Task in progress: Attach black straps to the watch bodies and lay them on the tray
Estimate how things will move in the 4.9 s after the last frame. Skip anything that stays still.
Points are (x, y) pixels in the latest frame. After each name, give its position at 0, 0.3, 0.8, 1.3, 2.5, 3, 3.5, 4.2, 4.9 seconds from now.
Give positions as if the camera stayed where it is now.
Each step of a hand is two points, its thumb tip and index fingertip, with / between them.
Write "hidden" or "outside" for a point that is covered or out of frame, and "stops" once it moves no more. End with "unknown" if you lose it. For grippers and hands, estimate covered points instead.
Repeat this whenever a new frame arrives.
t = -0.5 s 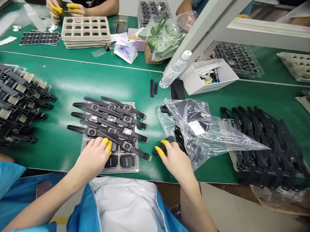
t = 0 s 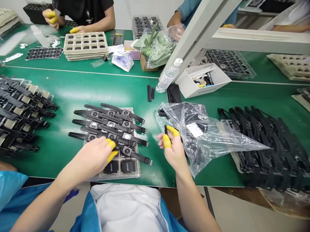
black watch body: hidden (133, 113) (138, 121) (140, 122) (137, 122) (139, 123) (140, 124) (123, 142) (109, 157)
pair of black straps: (154, 138) (144, 127) (144, 131) (142, 130) (139, 130) (142, 129) (143, 130) (111, 146) (117, 158)
left hand: (114, 150)/(112, 151) (133, 118)/(136, 109) (133, 126)/(146, 119) (136, 128)/(145, 118) (133, 125)/(141, 117) (136, 126)/(145, 118) (138, 129)/(147, 119) (100, 149)/(107, 152) (93, 156)/(103, 153)

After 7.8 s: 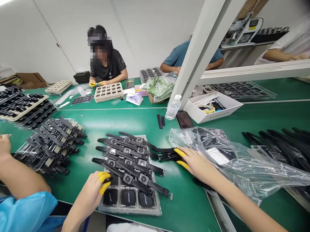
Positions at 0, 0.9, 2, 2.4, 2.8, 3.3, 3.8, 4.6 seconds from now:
black watch body: hidden (143, 145) (150, 151) (151, 152) (147, 151) (147, 148) (150, 150) (152, 153)
pair of black straps: (167, 155) (184, 154) (155, 158) (155, 158) (162, 164) (152, 159) (154, 163) (156, 166)
left hand: (107, 182)/(111, 177) (144, 147)/(143, 144) (146, 153)/(155, 147) (149, 156)/(155, 150) (151, 153)/(151, 149) (146, 148)/(149, 141) (146, 152)/(156, 146) (153, 158)/(157, 150)
right hand: (180, 159)/(173, 152) (185, 140)/(180, 140) (152, 153)/(152, 157) (153, 152)/(156, 158) (155, 151)/(155, 158) (152, 151)/(153, 156) (152, 152)/(154, 157) (154, 152)/(158, 158)

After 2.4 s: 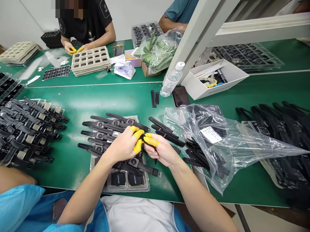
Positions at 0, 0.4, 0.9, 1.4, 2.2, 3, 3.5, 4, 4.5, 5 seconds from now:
black watch body: (141, 137) (136, 136) (137, 132) (140, 134) (143, 137) (143, 142) (141, 141) (119, 139) (111, 171) (100, 167)
pair of black straps: (145, 143) (153, 149) (142, 144) (143, 148) (146, 150) (145, 151) (143, 151) (132, 144) (121, 171) (111, 169)
left hand: (139, 141)/(145, 133) (141, 138)/(142, 133) (135, 132)/(139, 125) (135, 137)/(147, 129) (143, 143)/(148, 133) (143, 144)/(147, 136) (144, 144)/(148, 137) (105, 144)/(110, 138) (96, 167)/(100, 163) (91, 160)/(91, 161)

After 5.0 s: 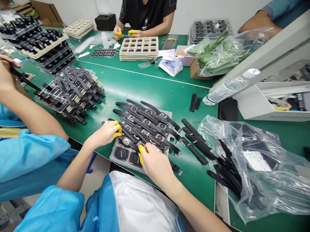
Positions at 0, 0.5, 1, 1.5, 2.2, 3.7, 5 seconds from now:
black watch body: (153, 164) (154, 163) (155, 162) (173, 116) (179, 125) (175, 129) (175, 128)
pair of black straps: (195, 152) (195, 152) (196, 143) (188, 135) (185, 135) (179, 139) (174, 140)
left hand: (119, 133)/(118, 134) (149, 170)/(147, 169) (151, 166)/(151, 166) (171, 120)/(178, 115) (171, 126)/(187, 122) (168, 130)/(184, 126) (170, 129)/(183, 124)
right hand: (144, 156)/(141, 157) (207, 141)/(208, 139) (203, 136)/(202, 136) (194, 120)/(183, 129) (185, 125)/(181, 132) (178, 129)/(173, 136) (182, 127)/(176, 135)

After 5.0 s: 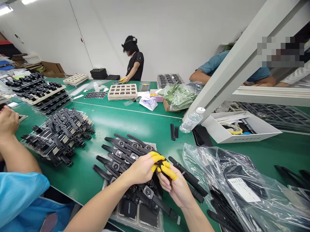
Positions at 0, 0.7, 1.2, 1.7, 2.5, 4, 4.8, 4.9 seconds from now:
black watch body: (159, 164) (159, 166) (159, 166) (158, 167) (159, 168) (151, 162) (149, 214) (150, 213)
pair of black straps: (159, 178) (161, 176) (162, 177) (160, 178) (161, 179) (159, 167) (163, 227) (165, 227)
left hand: (155, 165)/(165, 159) (156, 169)/(163, 165) (156, 171)/(161, 166) (155, 174)/(157, 169) (156, 175)/(158, 170) (138, 155)/(146, 149) (130, 197)/(132, 198) (128, 204)/(127, 205)
right hand: (163, 164)/(162, 172) (161, 164)/(163, 173) (160, 164)/(164, 173) (160, 164)/(163, 174) (159, 167)/(165, 175) (161, 170)/(159, 172) (177, 227)/(175, 225) (186, 211)/(184, 206)

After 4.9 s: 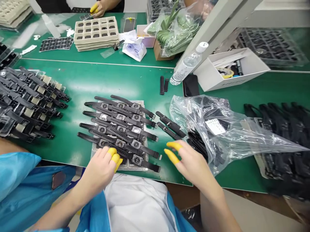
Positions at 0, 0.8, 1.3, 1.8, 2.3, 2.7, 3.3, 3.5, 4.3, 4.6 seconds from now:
black watch body: hidden (124, 133) (143, 120) (145, 120) (140, 120) (126, 106) (142, 120) (143, 121) (128, 122) (117, 163)
pair of black straps: (169, 131) (186, 134) (146, 131) (146, 129) (153, 133) (137, 127) (141, 132) (141, 133) (136, 125) (128, 166)
left hand: (118, 158)/(117, 159) (125, 136)/(127, 129) (137, 121)/(152, 113) (142, 123)/(150, 114) (147, 122)/(147, 116) (132, 104)/(131, 101) (140, 120)/(154, 111) (142, 123)/(154, 113) (115, 122)/(123, 115) (104, 156)/(108, 158)
right hand: (167, 151)/(165, 148) (185, 126)/(182, 124) (147, 123)/(145, 126) (148, 120)/(149, 125) (150, 119)/(147, 124) (151, 117)/(150, 121) (148, 120)/(148, 124) (149, 119)/(150, 124) (143, 131)/(141, 132) (139, 167)/(139, 170)

